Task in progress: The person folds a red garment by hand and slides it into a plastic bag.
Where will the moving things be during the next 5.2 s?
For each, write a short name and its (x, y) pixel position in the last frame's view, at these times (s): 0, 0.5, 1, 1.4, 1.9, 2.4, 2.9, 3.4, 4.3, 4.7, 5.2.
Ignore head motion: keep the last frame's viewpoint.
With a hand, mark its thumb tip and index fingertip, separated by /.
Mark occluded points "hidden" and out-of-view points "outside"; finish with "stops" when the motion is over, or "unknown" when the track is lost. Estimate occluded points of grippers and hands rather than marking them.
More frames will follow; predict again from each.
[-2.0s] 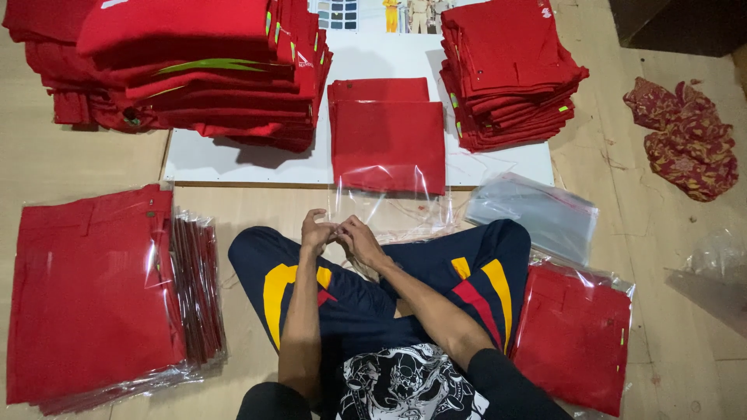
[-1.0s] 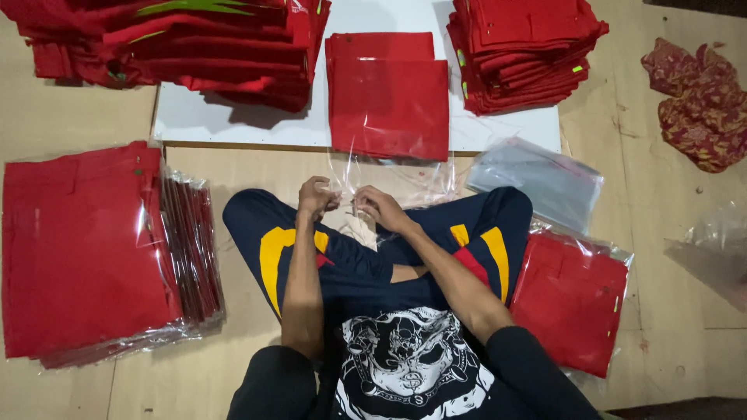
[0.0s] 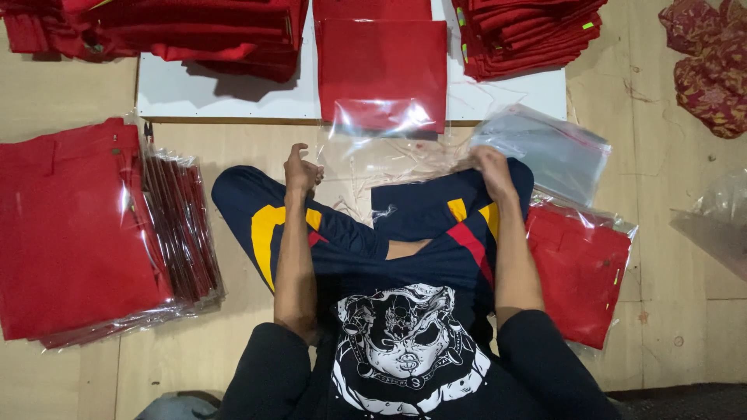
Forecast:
left hand: (318, 167)/(306, 148) (319, 168)/(307, 150) (319, 169)/(310, 150) (319, 173)/(310, 150) (314, 147)/(323, 140) (318, 148)/(321, 139) (320, 145)/(323, 140) (320, 150)/(322, 148) (321, 150)/(317, 148) (312, 144)/(319, 140) (318, 142)/(321, 138)
right hand: (476, 150)/(470, 154) (460, 166)/(468, 171) (491, 145)/(493, 132) (492, 128)/(506, 104) (465, 132)/(468, 122) (449, 141)/(451, 132) (450, 142)/(449, 134) (451, 144)/(447, 136) (452, 143)/(448, 140) stops

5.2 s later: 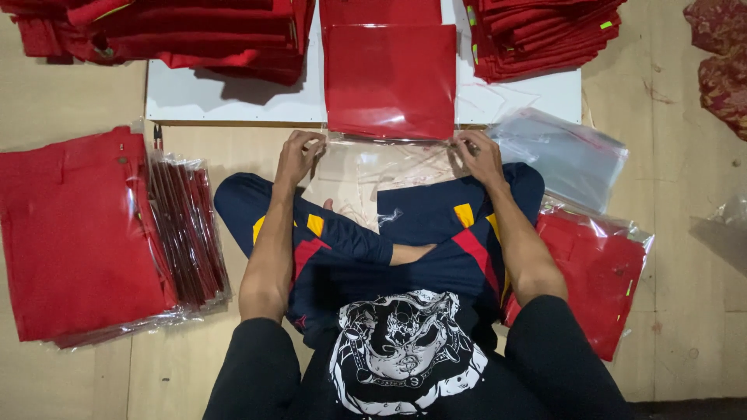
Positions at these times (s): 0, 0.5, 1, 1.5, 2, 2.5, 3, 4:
left hand: (321, 145)/(325, 140) (369, 204)/(360, 178) (383, 226)/(384, 206) (376, 192)/(381, 186) (330, 170)/(334, 139) (326, 157)/(333, 150) stops

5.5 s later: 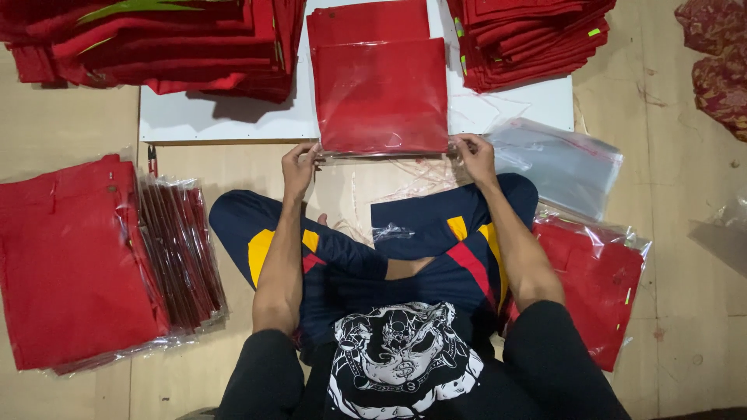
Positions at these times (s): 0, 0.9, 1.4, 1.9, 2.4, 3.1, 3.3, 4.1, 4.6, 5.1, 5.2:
clear plastic bag: (381, 102) (381, 98) (381, 97) (380, 99) (380, 98) (379, 99) (380, 105) (382, 125) (383, 128) (383, 137) (380, 128)
folded red garment: (381, 98) (381, 98) (381, 98) (381, 98) (381, 98) (379, 98) (380, 105) (382, 125) (383, 128) (383, 138) (380, 128)
left hand: (320, 145)/(323, 144) (322, 146)/(320, 148) (322, 147)/(319, 150) (319, 148)/(317, 153) (304, 136)/(301, 143) (318, 122)/(318, 128) (314, 123)/(317, 134) (332, 142)/(329, 145) (325, 141)/(328, 147) (328, 152)/(327, 137) (328, 147)/(323, 129)
right hand: (458, 136)/(453, 134) (458, 135)/(454, 133) (450, 139)/(454, 135) (453, 139)/(456, 135) (454, 140)/(455, 135) (452, 116)/(453, 113) (454, 124)/(453, 120) (446, 138)/(453, 139) (453, 144)/(453, 141) (441, 149)/(442, 133) (437, 141)/(439, 123)

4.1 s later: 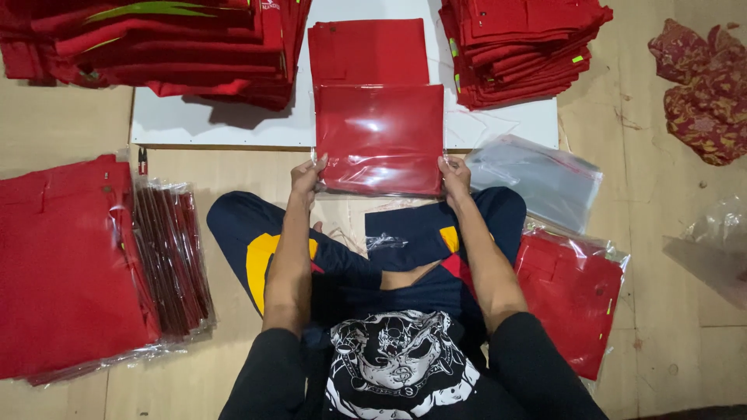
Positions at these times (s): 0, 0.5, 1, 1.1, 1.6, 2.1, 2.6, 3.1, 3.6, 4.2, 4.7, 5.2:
clear plastic bag: (379, 139) (381, 142) (381, 151) (379, 142) (393, 136) (385, 154) (381, 151) (380, 157) stops
folded red garment: (379, 139) (381, 142) (381, 151) (379, 142) (393, 137) (385, 156) (381, 153) (381, 159) stops
left hand: (332, 153)/(327, 157) (325, 152)/(328, 158) (328, 163)/(326, 149) (327, 158)/(323, 140) (336, 129)/(297, 90) (329, 160)/(316, 144) (372, 147)/(360, 122) (371, 151)/(362, 125) (380, 143)/(374, 118) (375, 157)/(369, 131) (376, 164)/(371, 140) (374, 164)/(371, 139)
right hand: (440, 154)/(446, 156) (446, 160)/(445, 158) (436, 165)/(437, 149) (433, 157)/(435, 139) (456, 118)/(470, 102) (437, 161)/(437, 156) (396, 150)/(403, 122) (392, 156)/(402, 130) (383, 143)/(392, 118) (382, 166)/(392, 142) stops

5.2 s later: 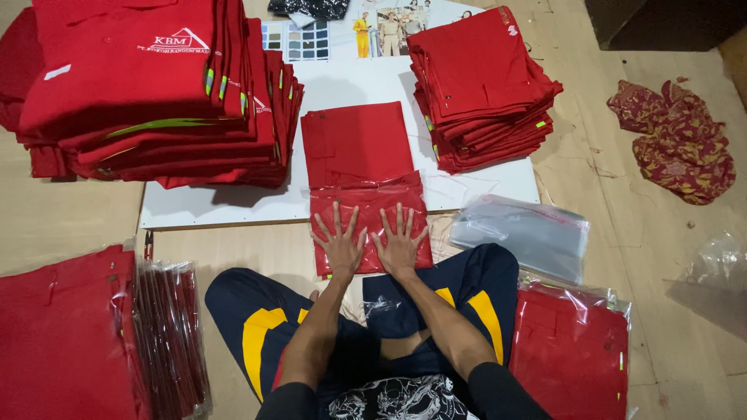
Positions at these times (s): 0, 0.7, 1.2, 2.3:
left hand: (364, 228)/(359, 206) (365, 227)/(358, 205) (364, 226)/(358, 204) (331, 230)/(315, 227)
right hand: (372, 234)/(379, 210) (372, 233)/(379, 209) (371, 232)/(379, 209) (419, 228)/(429, 221)

